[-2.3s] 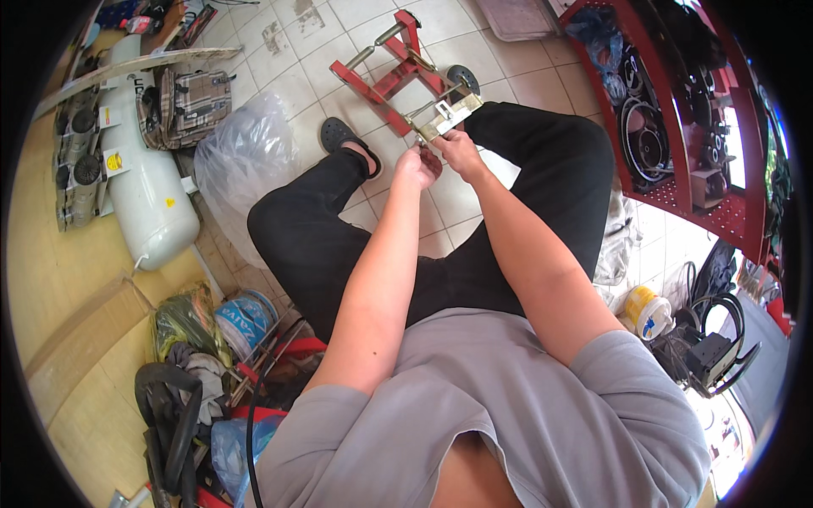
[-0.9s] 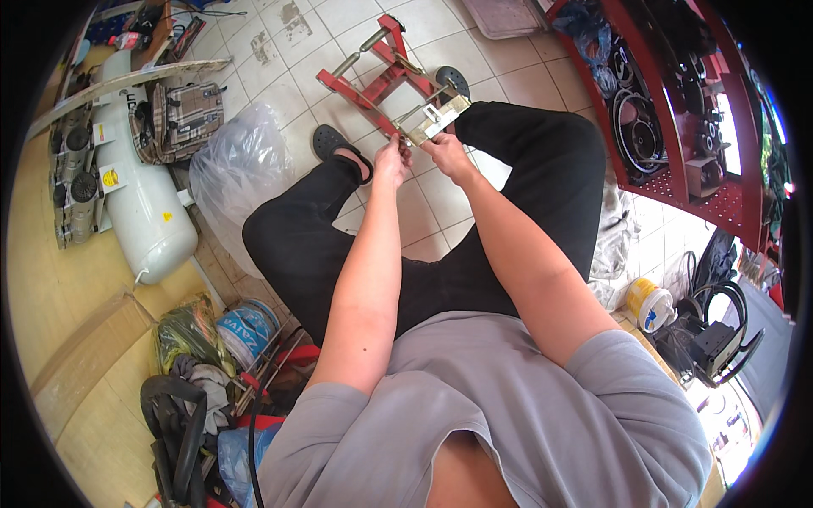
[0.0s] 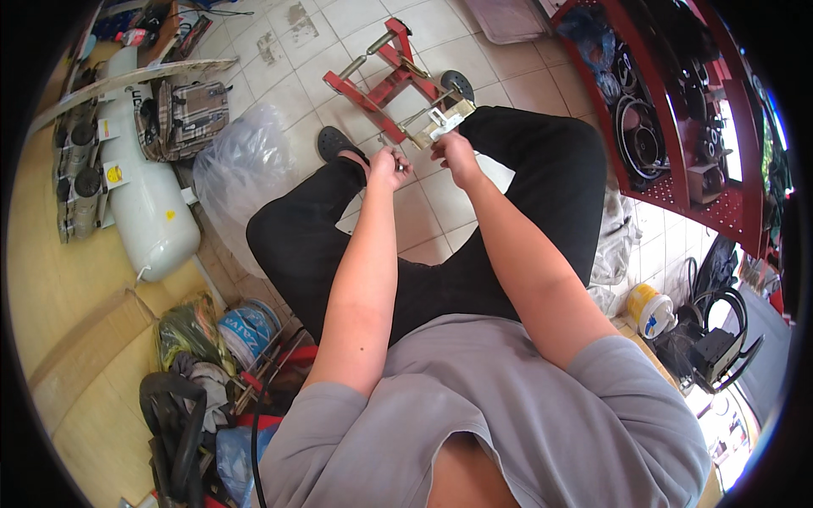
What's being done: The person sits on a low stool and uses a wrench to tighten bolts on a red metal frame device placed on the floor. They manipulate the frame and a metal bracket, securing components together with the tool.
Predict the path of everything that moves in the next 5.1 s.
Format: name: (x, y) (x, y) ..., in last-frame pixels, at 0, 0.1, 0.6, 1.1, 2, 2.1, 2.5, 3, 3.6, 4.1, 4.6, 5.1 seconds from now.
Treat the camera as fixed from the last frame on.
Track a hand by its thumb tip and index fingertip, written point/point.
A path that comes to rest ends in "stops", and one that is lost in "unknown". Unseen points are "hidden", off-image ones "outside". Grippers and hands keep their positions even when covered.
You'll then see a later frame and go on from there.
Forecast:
silver socket wrench: (393, 155) (389, 157) (382, 155) (385, 154) (384, 116) (374, 115) (431, 90) (434, 95) (441, 94) (452, 108) (470, 112) (475, 114)
left hand: (393, 148)/(396, 150) (388, 151)/(391, 154) (384, 152)/(388, 154) (389, 152)/(390, 155) (399, 121)/(396, 122) (391, 120)/(388, 123) (438, 102)/(428, 104) (437, 110)/(426, 112) (439, 108)/(429, 106) (448, 118)/(445, 112) (450, 132)/(431, 102) (454, 130)/(436, 108)
right hand: (435, 136)/(433, 139) (446, 121)/(440, 123) (444, 109)/(432, 112) (436, 113)/(433, 112) (439, 108)/(438, 116) (448, 113)/(451, 122) (450, 119)/(447, 129) (444, 120)/(444, 127) (445, 120)/(443, 132) (451, 83)/(459, 72) (489, 105)/(501, 108) (488, 111)/(501, 111)

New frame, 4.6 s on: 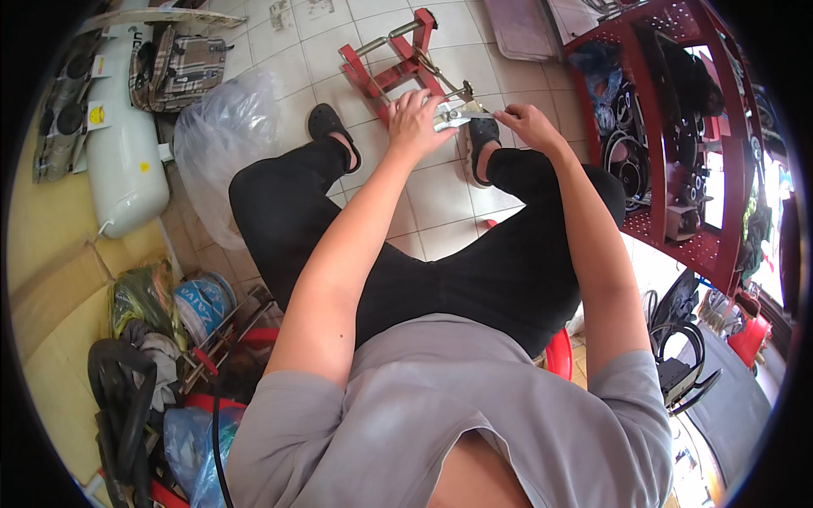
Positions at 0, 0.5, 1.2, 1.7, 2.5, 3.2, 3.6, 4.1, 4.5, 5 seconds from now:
silver socket wrench: (475, 116) (479, 118) (478, 121) (477, 123) (469, 137) (467, 136) (473, 129) (470, 109) (461, 114) (460, 113)
left hand: (452, 130)/(440, 98) (456, 129)/(444, 105) (457, 130)/(444, 104) (454, 132)/(440, 105) (444, 137)/(437, 107) (455, 132)/(442, 103) (442, 134)/(431, 111) (442, 140)/(438, 126) stops
right hand: (496, 112)/(505, 118) (493, 118)/(504, 121) (493, 118)/(507, 125) (493, 123)/(511, 132) (481, 144)/(496, 179) (473, 149)/(482, 160) (470, 135)/(469, 139) (473, 126)/(463, 98) (469, 127)/(461, 107) (468, 126)/(461, 106)

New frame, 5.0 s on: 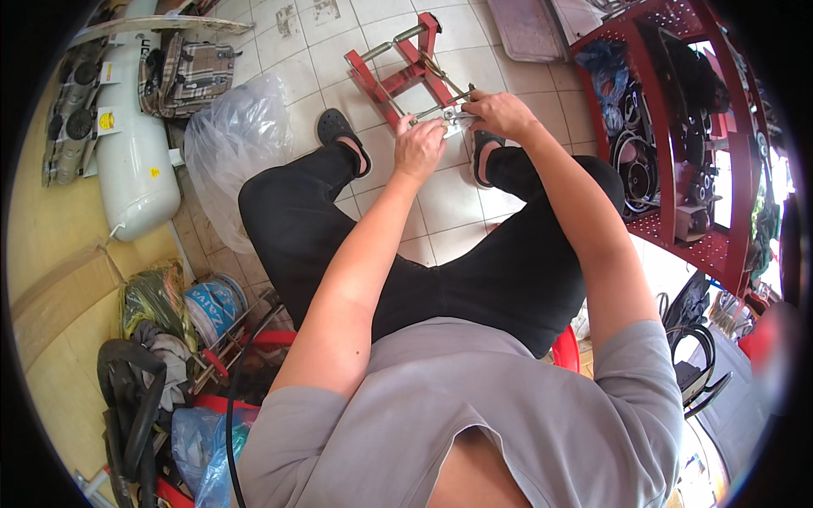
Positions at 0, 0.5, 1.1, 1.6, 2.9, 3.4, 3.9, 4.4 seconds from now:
red metal wheel truing stand: (405, 79) (405, 79) (412, 76) (416, 70) (393, 54) (364, 13) (379, 24) (376, 26)
silver socket wrench: (466, 116) (544, 102) (492, 113) (519, 68) outside outside outside outside
left hand: (444, 140)/(444, 132) (359, 66)/(352, 63) (361, 74)/(348, 49) (372, 80)/(353, 66) (386, 0)/(381, 7) outside outside (428, 77)/(433, 86)
right hand: (475, 128)/(467, 108) (523, 99)/(515, 108) (465, 118)/(462, 127) (485, 80)/(494, 86) (494, 6)/(494, 18) (473, 7)/(477, 25) (470, 12)/(478, 30) (447, 31)/(446, 28)

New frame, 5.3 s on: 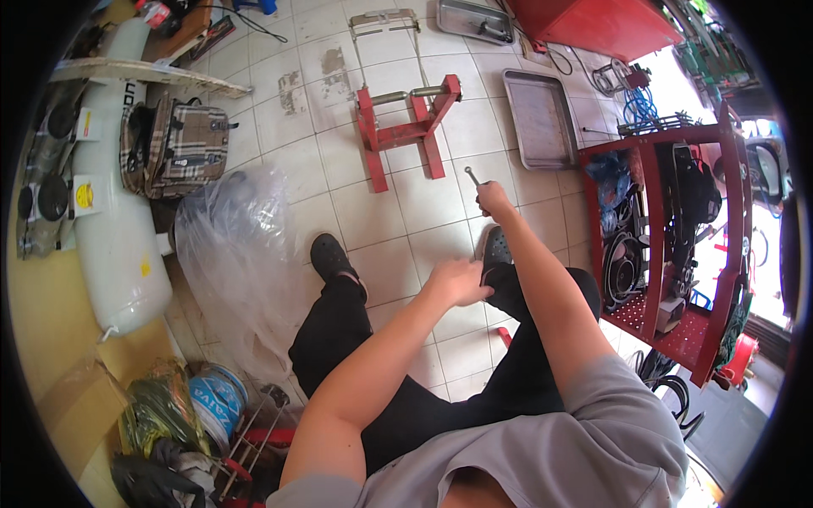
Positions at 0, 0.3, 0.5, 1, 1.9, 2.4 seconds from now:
silver socket wrench: (475, 182) (502, 168) (526, 153) (522, 153) (463, 149) (463, 149)
large rectangular metal tray: (540, 119) (540, 119) (540, 119) (535, 120) (491, 117) (477, 112)
left hand: (488, 292)/(472, 274) (490, 330)/(478, 309) (493, 346)/(485, 320) (488, 330)/(479, 304) (479, 325)/(472, 298) (485, 306)/(471, 301)
right hand: (475, 186)/(473, 192) (508, 173)/(504, 179) (526, 168)/(520, 168) (529, 171)/(525, 175) (471, 164)/(467, 168) (488, 186)/(495, 192)

